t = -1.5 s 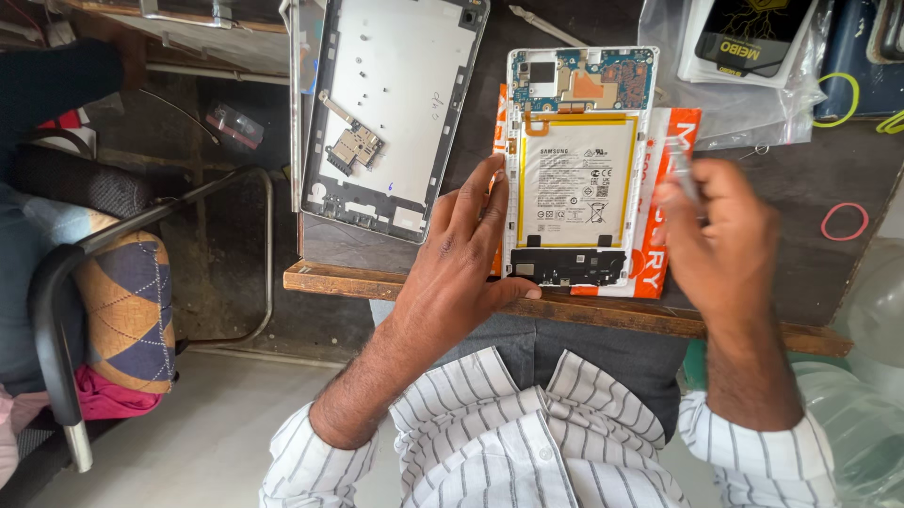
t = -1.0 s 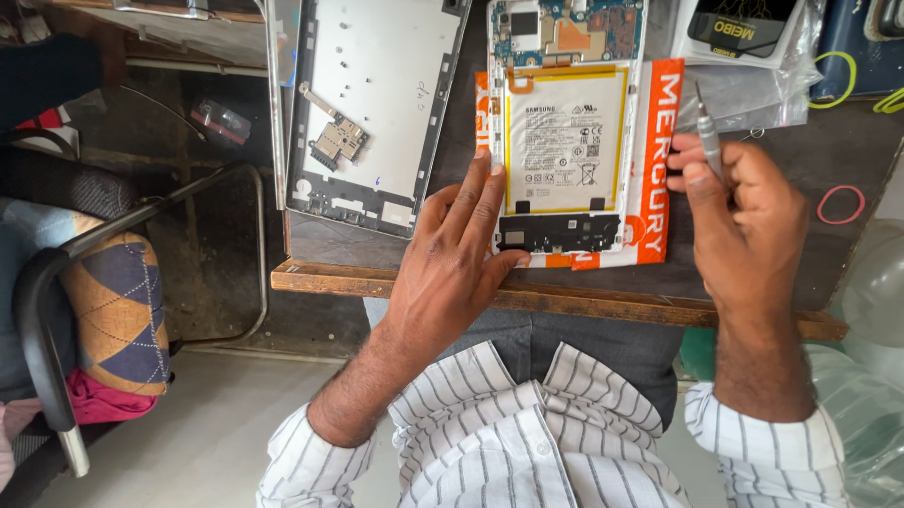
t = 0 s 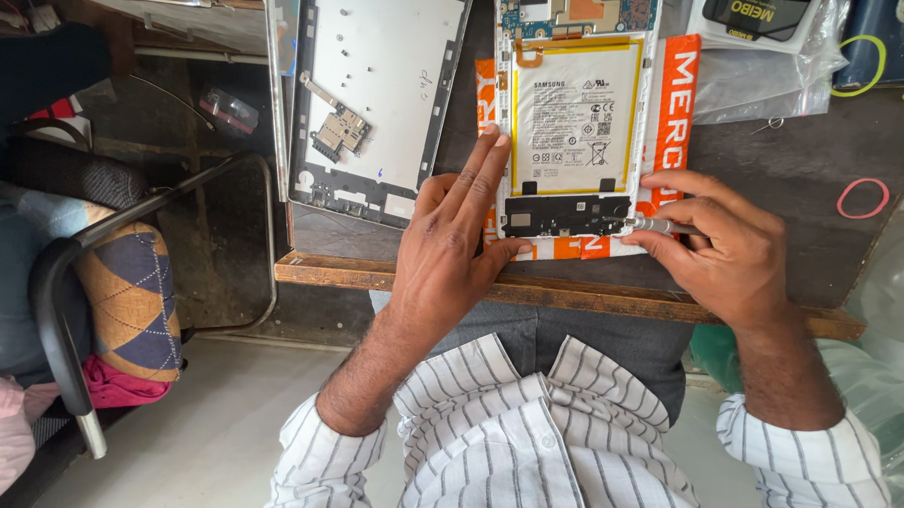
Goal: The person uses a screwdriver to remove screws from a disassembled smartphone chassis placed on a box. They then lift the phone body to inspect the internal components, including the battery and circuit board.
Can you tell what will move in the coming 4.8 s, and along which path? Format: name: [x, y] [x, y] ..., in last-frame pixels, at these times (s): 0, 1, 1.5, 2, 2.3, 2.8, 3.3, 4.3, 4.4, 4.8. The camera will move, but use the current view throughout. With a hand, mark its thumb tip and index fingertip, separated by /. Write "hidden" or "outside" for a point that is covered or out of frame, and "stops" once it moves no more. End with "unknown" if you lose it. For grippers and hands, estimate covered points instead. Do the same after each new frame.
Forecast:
silver precision screwdriver: [667, 226] [653, 220] [679, 141] [600, 175] [559, 185] [552, 188] [548, 192] [514, 204] [511, 205] [525, 195]
open phone chassis with Samsung battery: [575, 110] [566, 91] [565, 88] [572, 81] stops
left hand: [526, 256]/[500, 139] [525, 239]/[489, 131] [516, 234]/[488, 187] [515, 238]/[489, 191] [517, 235]/[490, 186] [514, 232]/[491, 180] [514, 233]/[494, 180] [516, 213]/[522, 199] [533, 201]/[523, 184] [543, 200]/[535, 173]
right hand: [631, 237]/[669, 223] [646, 210]/[653, 194] [693, 162]/[716, 125] [595, 184]/[595, 153] [554, 190]/[577, 155] [542, 193]/[566, 159] [536, 204]/[551, 168] [530, 206]/[501, 194] [519, 221]/[502, 190] [527, 192]/[510, 170]

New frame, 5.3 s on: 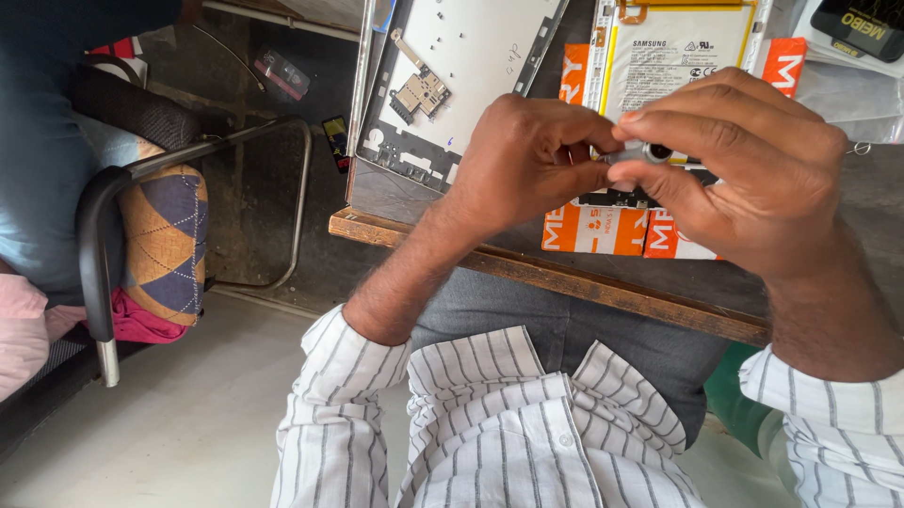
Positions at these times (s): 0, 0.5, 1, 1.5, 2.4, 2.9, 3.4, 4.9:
silver precision screwdriver: [638, 154] [639, 159] [649, 146] [645, 151] [650, 144] [723, 119] [735, 103] [690, 142]
left hand: [627, 172]/[615, 143] [636, 178]/[607, 145] [558, 84]/[563, 77] [583, 97]/[586, 79] [625, 168]/[646, 125] [598, 178]/[603, 128] [470, 48]/[485, 28] [569, 130]/[568, 117]
right hand: [608, 171]/[633, 118] [611, 172]/[628, 132] [625, 151]/[641, 123] [621, 161]/[629, 126] [621, 149]/[647, 109] [731, 121]/[761, 84] [749, 104]/[791, 64] [686, 136]/[713, 109]

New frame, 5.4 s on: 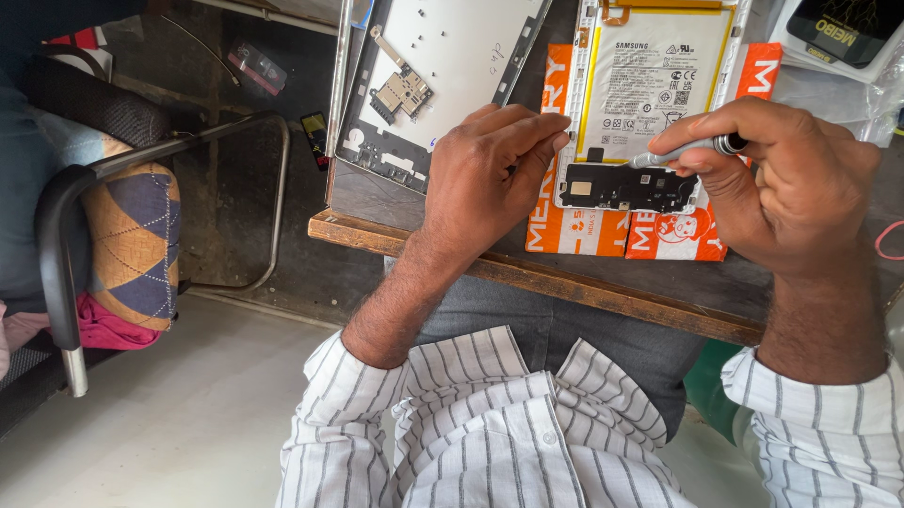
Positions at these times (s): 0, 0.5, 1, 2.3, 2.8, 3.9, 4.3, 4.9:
silver precision screwdriver: [681, 151] [681, 152] [681, 153] [664, 158] [659, 162] [667, 154] [700, 137] [729, 134]
left hand: [561, 136]/[559, 122] [636, 184]/[648, 163] [657, 181]/[654, 154] [658, 180]/[666, 151] [658, 187]/[674, 150] [663, 180]/[660, 147] [669, 182]/[658, 143] [642, 135]/[666, 102]
right hand: [674, 151]/[698, 124] [653, 191]/[652, 165] [654, 170]/[682, 119] [666, 156]/[676, 133] [668, 163]/[676, 139] [676, 158]/[688, 133] [669, 152]/[718, 108] [722, 136]/[757, 94]

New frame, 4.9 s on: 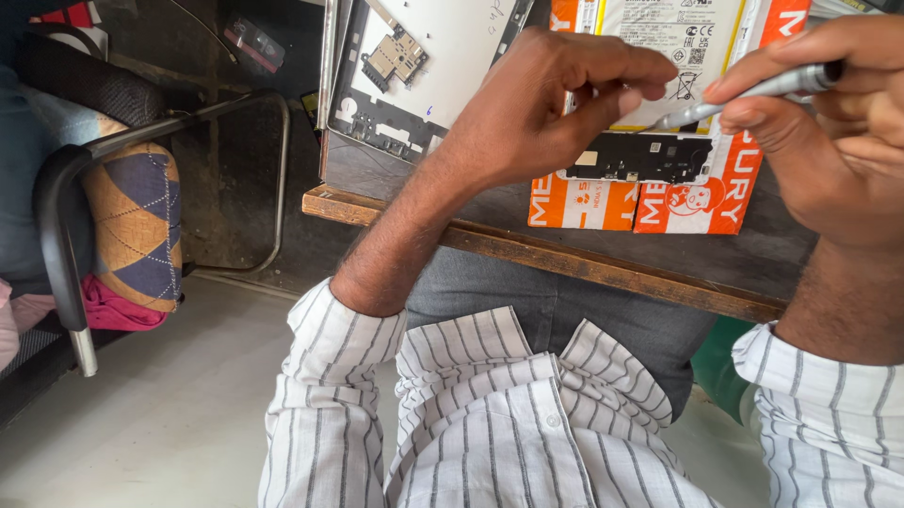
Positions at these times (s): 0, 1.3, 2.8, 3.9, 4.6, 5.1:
silver precision screwdriver: [742, 96] [743, 96] hidden hidden hidden [579, 177]
left hand: [647, 100]/[673, 63] [445, 56]/[462, 19] [561, 181]/[580, 137] [574, 181]/[571, 157] [564, 163]/[592, 142] [573, 176]/[583, 139]
right hand: [734, 100]/[774, 50] [783, 99]/[796, 68] [613, 176]/[585, 155] [614, 165]/[575, 147] [626, 179]/[570, 182] [589, 177]/[590, 158]

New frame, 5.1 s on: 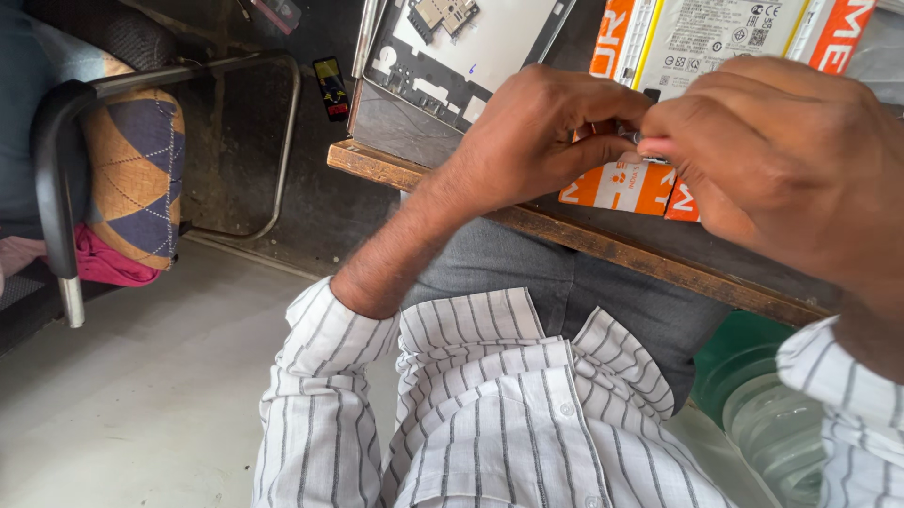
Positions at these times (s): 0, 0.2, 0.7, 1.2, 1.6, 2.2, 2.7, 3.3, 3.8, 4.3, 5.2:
silver precision screwdriver: [650, 150] [651, 147] [652, 141] [654, 135] [660, 133] [683, 140] [666, 134] [702, 121] [692, 123] [695, 123] [706, 118]
left hand: [634, 152]/[651, 114] [635, 148]/[659, 122] [638, 150]/[650, 108] [650, 149]/[658, 111] [647, 151]/[660, 116] [650, 159]/[655, 131] [663, 151]/[670, 122] [663, 163]/[666, 119] [659, 161]/[648, 125] [663, 162]/[664, 124] [672, 168]/[660, 120]
right hand: [658, 152]/[668, 129] [694, 171]/[644, 137] [680, 172]/[667, 145] [669, 157]/[681, 117] [662, 153]/[660, 109] [661, 149]/[656, 122] [667, 134]/[677, 100] [669, 142]/[698, 98] [661, 140]/[685, 96] [665, 133]/[685, 93] [692, 130]/[697, 94]

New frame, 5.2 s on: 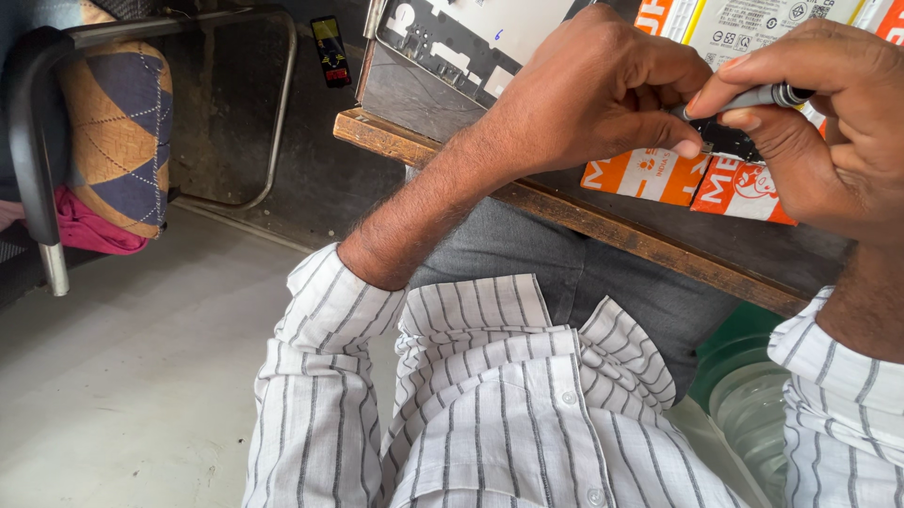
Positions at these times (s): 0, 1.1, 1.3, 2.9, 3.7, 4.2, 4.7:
silver precision screwdriver: [743, 99] [725, 114] [729, 114] [860, 54] [815, 155] [804, 150] [738, 146]
right hand: [726, 112]/[737, 73] [702, 132]/[735, 87] [704, 141]/[745, 88] outside [828, 171]/[863, 141] [822, 165]/[850, 137] [760, 169]/[768, 146]

